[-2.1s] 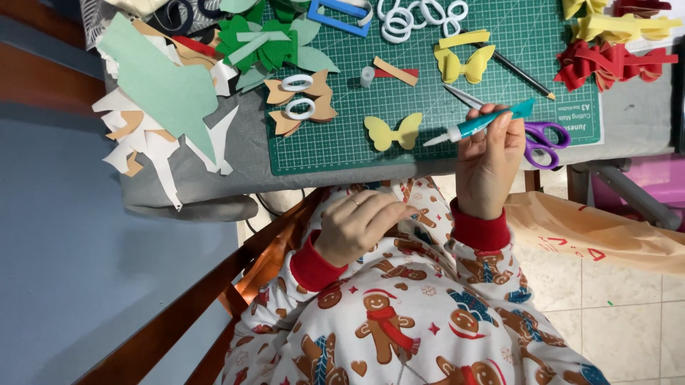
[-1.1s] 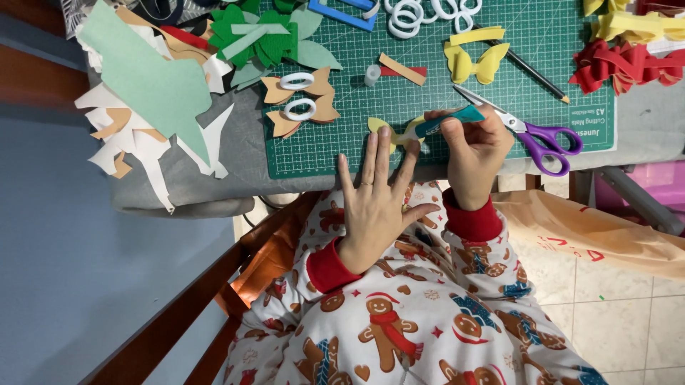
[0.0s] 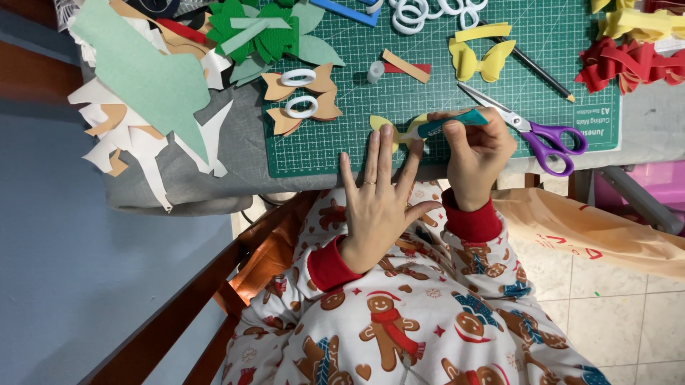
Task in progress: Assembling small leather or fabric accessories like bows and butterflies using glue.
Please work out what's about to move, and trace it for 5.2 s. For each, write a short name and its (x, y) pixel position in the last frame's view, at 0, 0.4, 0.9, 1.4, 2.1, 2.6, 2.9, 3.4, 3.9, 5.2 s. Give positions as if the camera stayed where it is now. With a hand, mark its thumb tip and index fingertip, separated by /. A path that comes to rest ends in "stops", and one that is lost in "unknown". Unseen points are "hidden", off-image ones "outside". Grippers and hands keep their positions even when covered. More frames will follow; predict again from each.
teal glue tube: (443, 125) (444, 125) (446, 127) (432, 145) (388, 56) (402, 57) stops
white elastic hair tie: hidden hidden hidden hidden hidden hidden hidden hidden outside (427, 155)
left hand: (437, 205)/(419, 142) (438, 205)/(419, 141) (439, 205)/(420, 141) (433, 208)/(418, 143) (445, 211)/(429, 147) (436, 204)/(423, 160) (418, 187)/(409, 174) (410, 171)/(407, 160) (413, 160)/(410, 142) (414, 157)/(413, 134)
right hand: (450, 120)/(457, 122) (451, 120)/(457, 123) (453, 122)/(460, 124) (424, 138)/(432, 132) (408, 49)/(416, 37) (456, 15)/(462, 3) (435, 30)/(437, 20) (461, 8)/outside (475, 14)/outside (428, 151)/(439, 139)

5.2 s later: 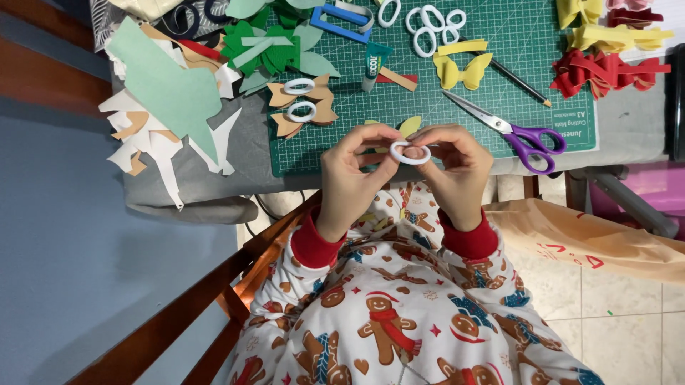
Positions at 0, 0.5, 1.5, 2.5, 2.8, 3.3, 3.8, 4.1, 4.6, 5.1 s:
white elastic hair tie: (410, 153) (409, 151) (396, 133) (393, 131) (396, 131) (395, 133) (399, 126) (402, 125) (406, 129) (404, 132)
left hand: (398, 155)/(396, 134) (399, 155)/(394, 134) (383, 136)/(379, 129) (382, 143)/(388, 131) (380, 156)/(388, 135) (386, 163)/(387, 135) (395, 163)/(394, 123) (389, 158)/(402, 120) (390, 163)/(404, 124) (385, 163)/(406, 124)
right hand: (411, 150)/(420, 138) (408, 149)/(421, 134) (406, 134)/(416, 130) (399, 133)/(414, 129) (398, 132)/(414, 127) (401, 138)/(414, 119) (403, 203)/(408, 199) (367, 212)/(369, 198) (356, 169)/(360, 163) (346, 197)/(335, 187)

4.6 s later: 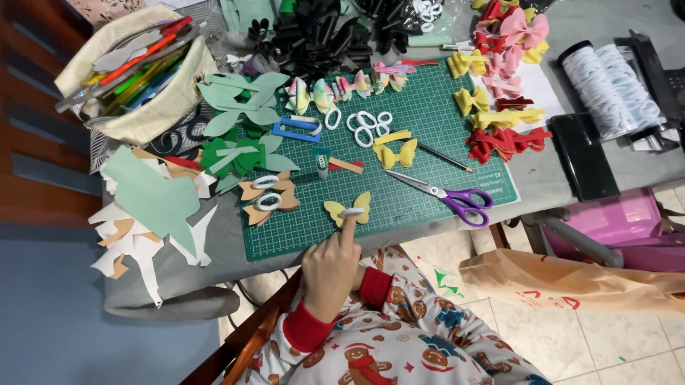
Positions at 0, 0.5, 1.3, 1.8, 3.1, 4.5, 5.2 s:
right hand: (329, 255)/(332, 248) (322, 282)/(311, 273) (319, 281)/(307, 269) (356, 278)/(345, 264) (345, 314)/(329, 301) (344, 304)/(335, 293) (358, 296)/(350, 287)

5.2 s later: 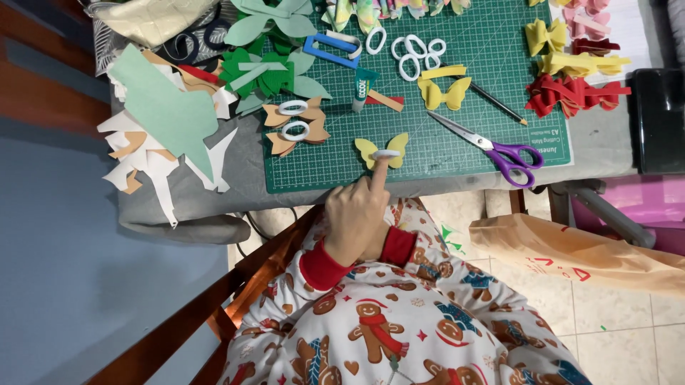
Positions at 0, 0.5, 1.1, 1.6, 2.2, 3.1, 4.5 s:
right hand: (373, 241)/(366, 230) (382, 245)/(375, 235) (346, 244)/(339, 232) (362, 240)/(361, 230) (394, 165)/(400, 149) stops

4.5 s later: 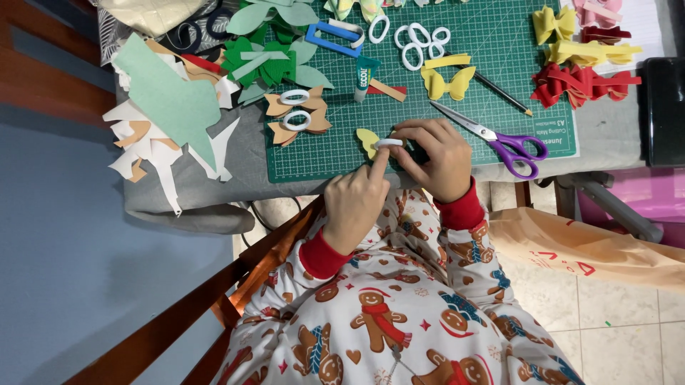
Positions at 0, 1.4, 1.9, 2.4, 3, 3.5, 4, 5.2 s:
yellow butterfly bow: (380, 144) (380, 144) (325, 160) (306, 161) stops
yellow butterfly bow: (447, 84) (473, 77) (396, 132) (395, 135) (386, 144) stops
white elastic hair tie: (389, 142) (380, 148) (332, 160) (321, 162) (322, 163) (322, 162) (322, 160) (315, 159)
left hand: (375, 173)/(382, 143) (367, 177)/(375, 144) (322, 192)/(328, 157) (315, 193)/(319, 159) (315, 192)/(320, 162) (315, 194)/(319, 161) (317, 190)/(319, 159) (371, 101)/(357, 86)
right hand: (394, 147)/(396, 135) (473, 105)/(489, 81) (417, 148)/(411, 121) (418, 149)/(419, 126) (402, 160)/(400, 144) (407, 158)/(412, 141) (409, 155)/(413, 139) (368, 66)/(378, 53)

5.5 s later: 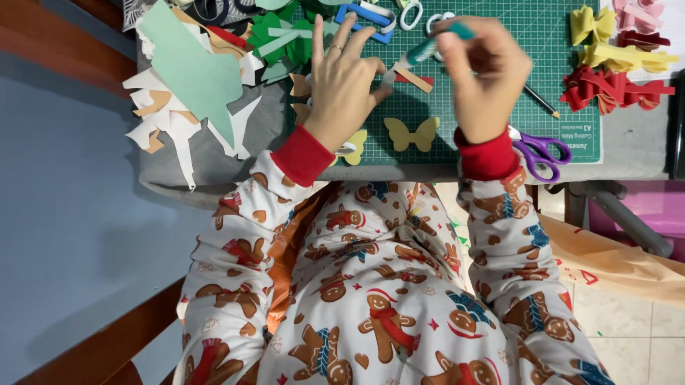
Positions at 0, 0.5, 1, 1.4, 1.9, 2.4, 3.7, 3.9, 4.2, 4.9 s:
teal glue tube: (430, 47) (483, 101) (451, 118) (441, 120) (439, 120) (437, 124) (433, 133) (443, 74) (404, 63) (395, 63)
left hand: (384, 80)/(379, 74) (424, 207)/(420, 146) (436, 199)/(416, 142) (433, 197)/(416, 141) (432, 196)/(417, 141) (432, 195)/(416, 141) (428, 200)/(416, 142) (431, 196)/(416, 141) (432, 196)/(417, 144) (440, 202)/(431, 145)
right hand: (444, 38)/(448, 30) (507, 93)/(493, 87) (460, 112)/(460, 112) (448, 115)/(454, 118) (445, 116)/(452, 119) (444, 120)/(452, 123) (422, 130)/(435, 129) (448, 68)/(462, 60) (411, 57)/(421, 49) (451, 54)/(459, 42)

